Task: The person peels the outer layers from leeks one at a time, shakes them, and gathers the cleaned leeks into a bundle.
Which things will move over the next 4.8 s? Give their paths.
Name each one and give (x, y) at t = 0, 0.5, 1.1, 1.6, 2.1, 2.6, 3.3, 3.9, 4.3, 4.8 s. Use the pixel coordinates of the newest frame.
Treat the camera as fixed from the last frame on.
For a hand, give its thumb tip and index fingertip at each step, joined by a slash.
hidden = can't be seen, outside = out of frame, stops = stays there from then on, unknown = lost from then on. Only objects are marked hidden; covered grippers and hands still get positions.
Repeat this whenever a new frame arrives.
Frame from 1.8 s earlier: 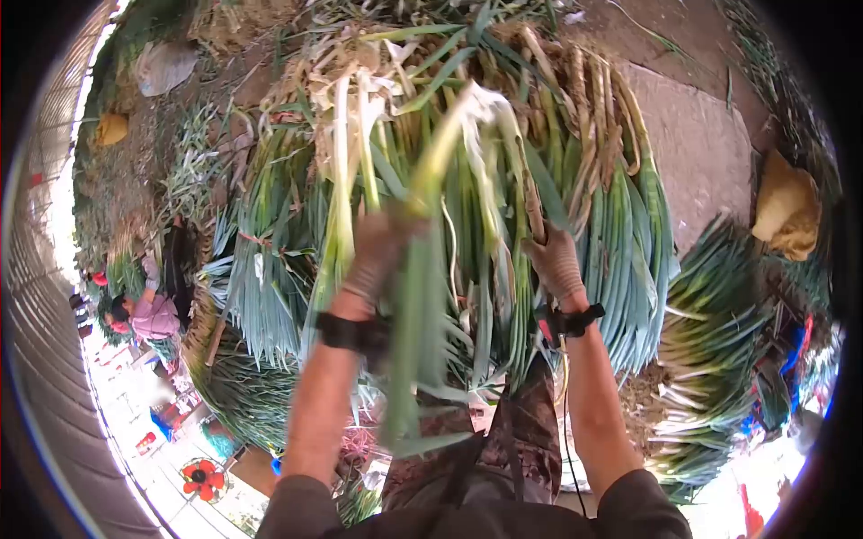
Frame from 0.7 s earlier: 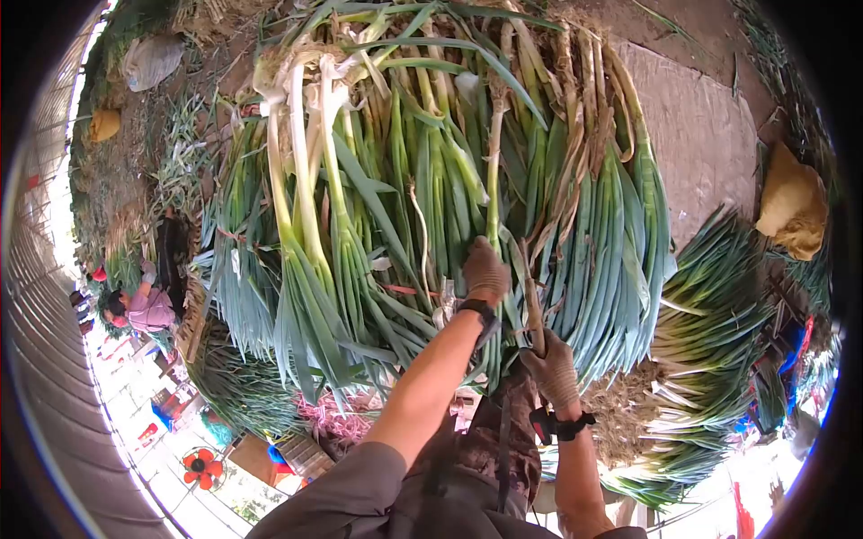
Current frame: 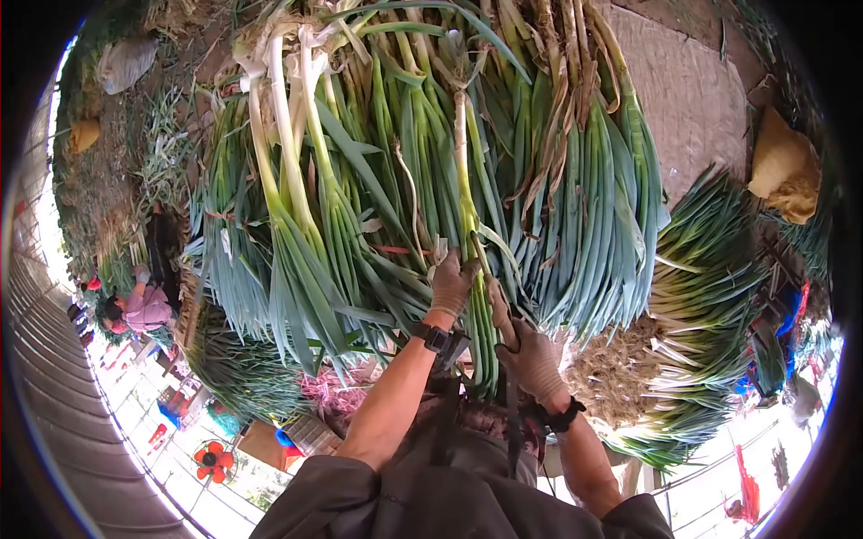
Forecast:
wooden-handled knife: (495, 294) (478, 215) (482, 141) (494, 221) (581, 236) (578, 253) (538, 272) (482, 312) (473, 256) (473, 271)
slender leek: (469, 226) (461, 229) (462, 228) (463, 230) (290, 175) (295, 167) stops
long slender leek: hidden hidden hidden hidden hidden (522, 97) (466, 186) (452, 236) (448, 235) (450, 246)
left hand: (479, 259)/(467, 255) (472, 259)/(451, 237) (475, 263)/(458, 239) (473, 270)/(458, 261) (296, 186)/(272, 174) (545, 113)/(521, 91) (481, 244)/(473, 233) (459, 286)/(436, 263) (458, 287)/(444, 260) (466, 294)/(443, 260)
right hand: (501, 348)/(510, 329) (487, 263)/(497, 254) (483, 187)/(494, 184) (495, 282)/(508, 259) (568, 297)/(575, 280) (567, 313)/(573, 299) (540, 344)/(547, 314) (489, 369)/(499, 345) (483, 306)/(494, 291) (486, 325)/(497, 307)

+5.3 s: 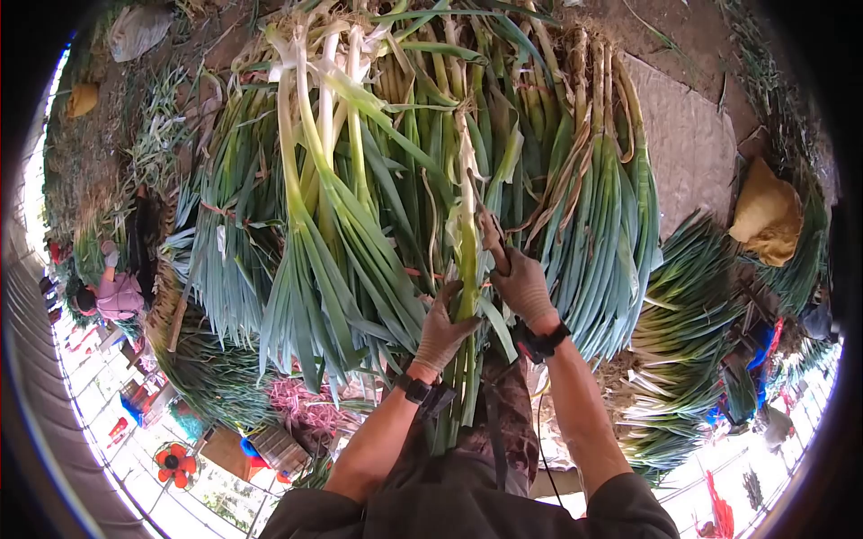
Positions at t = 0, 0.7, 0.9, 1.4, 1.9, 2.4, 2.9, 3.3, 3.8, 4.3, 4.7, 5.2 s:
wooden-handled knife: (485, 222) (493, 242) (496, 311) (554, 247) (638, 297) (615, 303) (533, 337) (519, 308) (517, 269) (521, 223) (521, 179) (517, 265)
long slender leek: (468, 263) (466, 264) (466, 266) (330, 220) (327, 171) stops
thin leek with brown skin: hidden hidden hidden (600, 164) (609, 167) (577, 197) (525, 251) (506, 253) (505, 247) (508, 241) (504, 237) (494, 249)
left hand: (481, 320)/(463, 284) (476, 320)/(467, 296) (474, 320)/(462, 301) (357, 262)/(343, 247) (621, 228)/(595, 198) (533, 254)/(534, 234) (498, 307)/(493, 296) (487, 303)/(482, 298) (484, 299)/(479, 303) (482, 297)/(476, 292) (476, 299)/(472, 292) (464, 296)/(470, 298)
right hand: (496, 269)/(503, 258) (503, 297)/(512, 284) (506, 368)/(515, 343) (551, 317)/(558, 294) (619, 350)/(623, 347) (607, 362)/(610, 342) (530, 386)/(539, 364) (520, 361)/(527, 348) (517, 321)/(525, 308) (520, 268)/(529, 261) (523, 215)/(529, 213) (522, 316)/(529, 299)

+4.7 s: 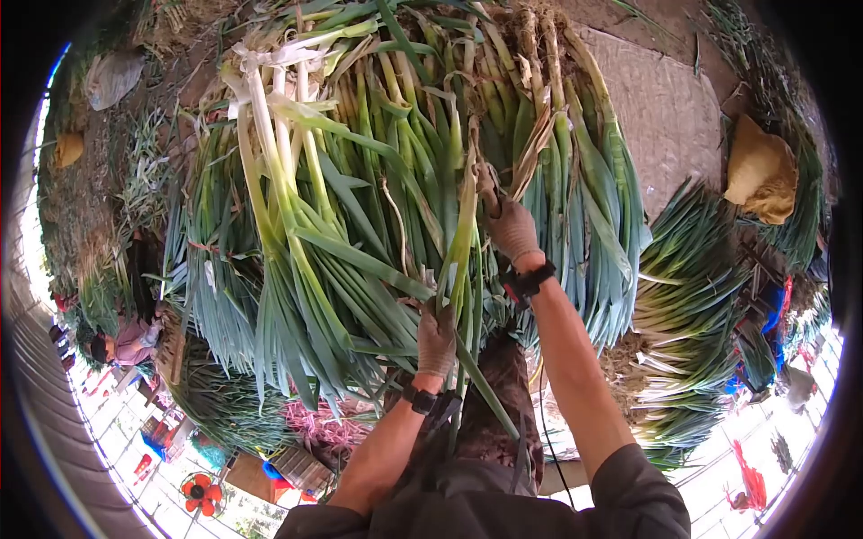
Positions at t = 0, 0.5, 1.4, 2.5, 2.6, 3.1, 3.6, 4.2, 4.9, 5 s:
wooden-handled knife: (483, 175) (488, 265) (475, 255) (593, 288) (590, 292) (553, 311) (553, 254) (566, 311) (533, 307) (533, 290)
leek with dry outer leaves: (544, 127) (544, 127) (544, 127) (543, 144) (536, 147) (468, 219) (462, 232) stops
thick leek with bushy roots: (561, 128) (561, 128) (561, 128) (561, 128) (561, 128) (561, 128) (561, 128) (528, 263) (510, 272) (510, 272)
left hand: (448, 305)/(445, 298) (437, 303)/(446, 304) (469, 249)/(463, 251) (559, 228)/(529, 222) (538, 228)/(521, 217) (439, 325)/(440, 297) (523, 285)/(520, 277) (541, 298)/(521, 287) (519, 301)/(508, 293) (519, 302)/(508, 293)
right hand: (489, 212)/(497, 209) (499, 316)/(504, 298) (484, 299)/(491, 277) (581, 348)/(586, 333) (581, 349)/(584, 334) (552, 375)/(557, 345) (559, 309)/(563, 287) (568, 369)/(572, 344) (541, 360)/(550, 344) (541, 345)/(553, 328)

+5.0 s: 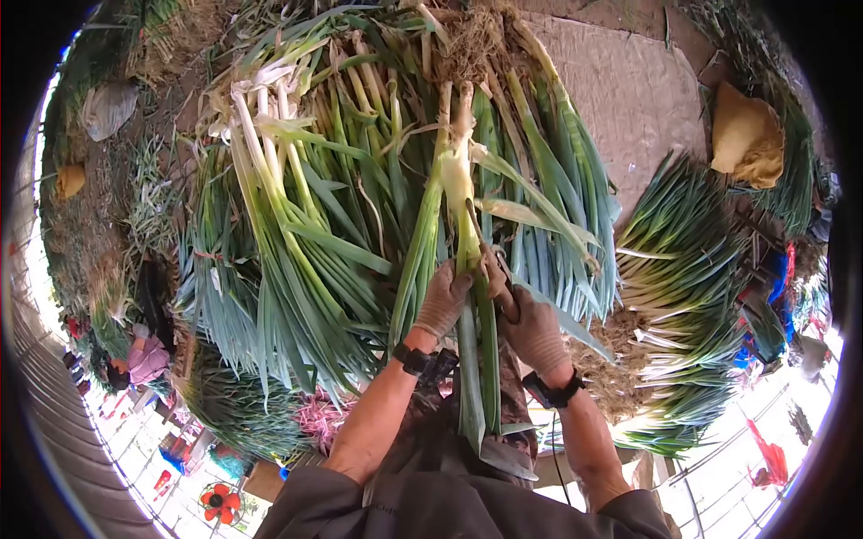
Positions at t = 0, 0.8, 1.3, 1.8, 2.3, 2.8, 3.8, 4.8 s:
wooden-handled knife: (487, 259) (477, 155) (468, 129) (485, 190) (436, 245) (405, 297) (351, 145) (349, 214)
thick leek with bushy roots: (467, 245) (463, 236) (457, 251) (447, 254) (358, 248) (370, 263) (354, 248) (338, 247)
left hand: (474, 270)/(469, 266) (460, 268)/(472, 267) (447, 280)/(470, 293) (437, 287)/(460, 294) (364, 284)/(373, 269) (360, 277)/(374, 278) (357, 276)/(367, 278) (355, 256)/(356, 259)
right hand: (499, 309)/(511, 293) (487, 194)/(496, 192) (475, 178)/(485, 177) (491, 238)/(501, 232) (449, 324)/(456, 300) (430, 346)/(439, 330) (365, 174)/(377, 171) (360, 258)/(372, 249)

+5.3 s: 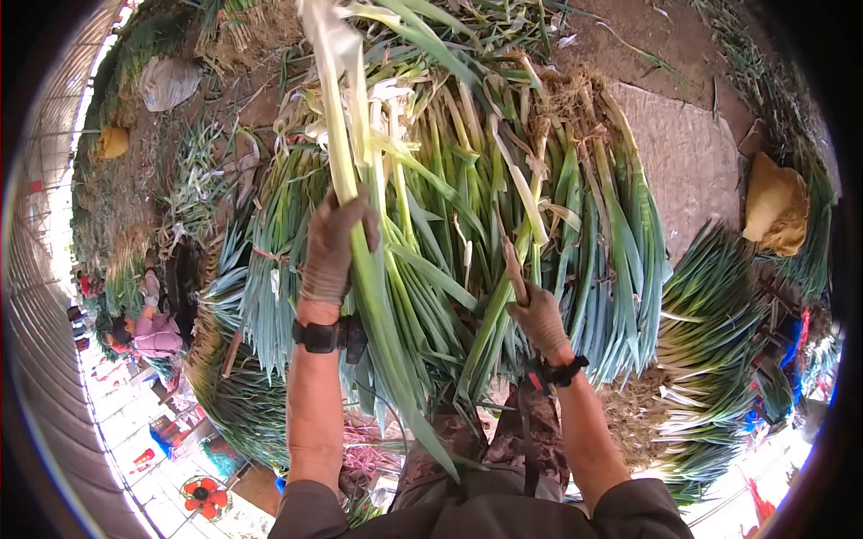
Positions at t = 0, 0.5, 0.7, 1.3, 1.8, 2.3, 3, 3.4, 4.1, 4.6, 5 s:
wooden-handled knife: (508, 251) (534, 308) (553, 297) (563, 326) (565, 290) (564, 232) (556, 173) (562, 240) (564, 233) (556, 174) (551, 176)
leek with dry outer leaves: (519, 249) (519, 249) (519, 249) (537, 264) (546, 258) (551, 255) (540, 254) (535, 262) (542, 261) (537, 263) (541, 248)
thick leek with bushy roots: (351, 209) (372, 287) (395, 281) stops
left hand: (358, 199)/(371, 201) (388, 330)/(371, 303) (483, 323)/(470, 291) (539, 301)/(529, 288) (549, 293)/(545, 286) (552, 290)/(547, 291) (545, 288)/(534, 287) (531, 282)/(531, 285) (535, 279)/(540, 287) (533, 288)/(539, 292) (540, 278)/(543, 268)
right hand: (510, 304)/(520, 296) (537, 359)/(544, 343) (552, 348)/(558, 333) (567, 378)/(572, 357) (567, 329)/(574, 318) (569, 269)/(575, 267) (560, 205)/(566, 205) (566, 277)/(570, 269) (566, 271)/(571, 262) (553, 210)/(559, 208) (549, 209)/(555, 207)

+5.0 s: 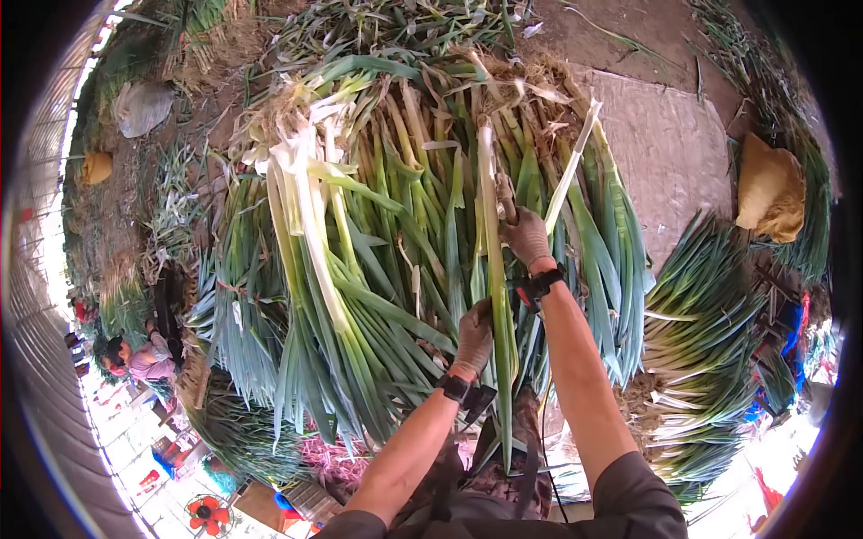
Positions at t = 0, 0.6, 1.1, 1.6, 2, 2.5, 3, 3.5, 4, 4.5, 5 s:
wooden-handled knife: (503, 186) (500, 173) (494, 191) (519, 305) (551, 341) (587, 337) (576, 349) (544, 326) (539, 299) (527, 254) (515, 202)
leek with dry outer leaves: (495, 269) (470, 277) (467, 288) (305, 334) (307, 320) stops
leek with dirty brown stem: hidden hidden hidden hidden (541, 216) (551, 225) (539, 284) (527, 267) (517, 262) (516, 252) (509, 228)
left hand: (490, 307)/(495, 294) (460, 313)/(472, 319) (455, 333)/(467, 336) (298, 385)/(308, 379) (390, 363)/(366, 336) (549, 250)/(526, 236) (498, 326)/(489, 304) (520, 347)/(515, 322) (516, 308)/(497, 285) (511, 298)/(508, 275) (516, 252)/(505, 231)
right hand: (502, 225)/(511, 221) (494, 213)/(497, 210) (492, 241)/(499, 237) (509, 361)/(519, 351) (544, 396)/(553, 384) (576, 391)/(580, 382) (573, 407)/(579, 380) (547, 373)/(553, 350) (548, 335)/(553, 316) (537, 283)/(543, 275) (525, 231)/(533, 228)

